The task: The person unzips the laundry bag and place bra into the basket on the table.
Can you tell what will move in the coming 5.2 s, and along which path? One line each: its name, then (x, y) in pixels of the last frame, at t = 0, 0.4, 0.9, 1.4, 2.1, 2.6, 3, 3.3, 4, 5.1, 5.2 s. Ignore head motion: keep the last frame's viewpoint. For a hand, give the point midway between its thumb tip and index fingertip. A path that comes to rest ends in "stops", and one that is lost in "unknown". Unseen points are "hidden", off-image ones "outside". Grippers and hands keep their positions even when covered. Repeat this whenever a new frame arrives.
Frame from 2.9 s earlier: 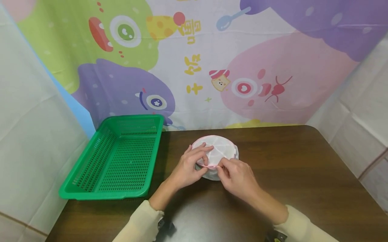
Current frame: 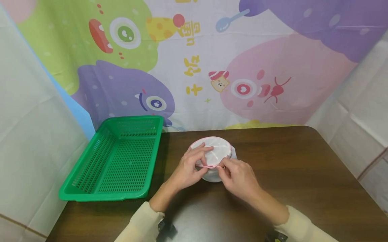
right hand: (218, 167) (217, 169) (217, 168) (217, 168) (218, 168) (217, 170) (219, 168) (218, 168) (218, 169) (230, 167) (229, 167)

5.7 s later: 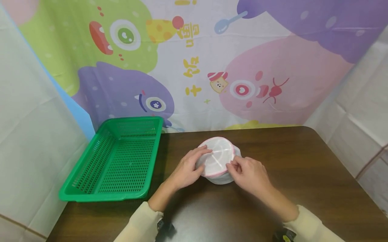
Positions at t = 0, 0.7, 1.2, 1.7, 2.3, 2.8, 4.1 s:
left hand: (206, 156) (200, 153) (199, 155) (198, 153) (197, 152) (194, 157) (195, 165)
right hand: (228, 165) (233, 160) (233, 156) (233, 149) (229, 149) (223, 150) (220, 176)

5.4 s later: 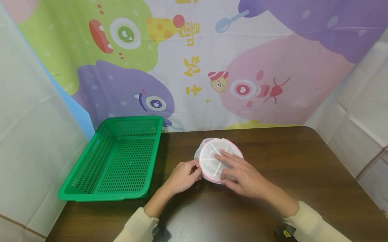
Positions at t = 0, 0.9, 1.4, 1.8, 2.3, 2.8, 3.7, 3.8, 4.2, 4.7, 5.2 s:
right hand: (221, 178) (220, 172) (222, 166) (225, 154) (233, 132) (238, 120) (239, 115) (239, 116) (236, 118) (235, 126) (234, 134)

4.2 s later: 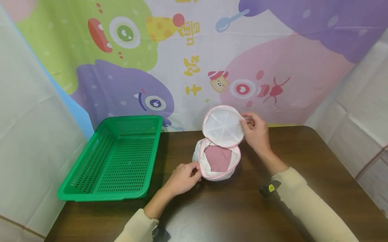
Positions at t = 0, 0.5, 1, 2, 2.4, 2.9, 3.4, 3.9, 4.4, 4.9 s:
left hand: (198, 171) (198, 171) (198, 171) (195, 165) (200, 162) (189, 161) (193, 155) (197, 153) (206, 153) (206, 155)
right hand: (236, 118) (234, 126) (234, 134) (230, 142) (228, 150) (235, 150) (234, 147) (235, 145) (234, 144) (231, 148)

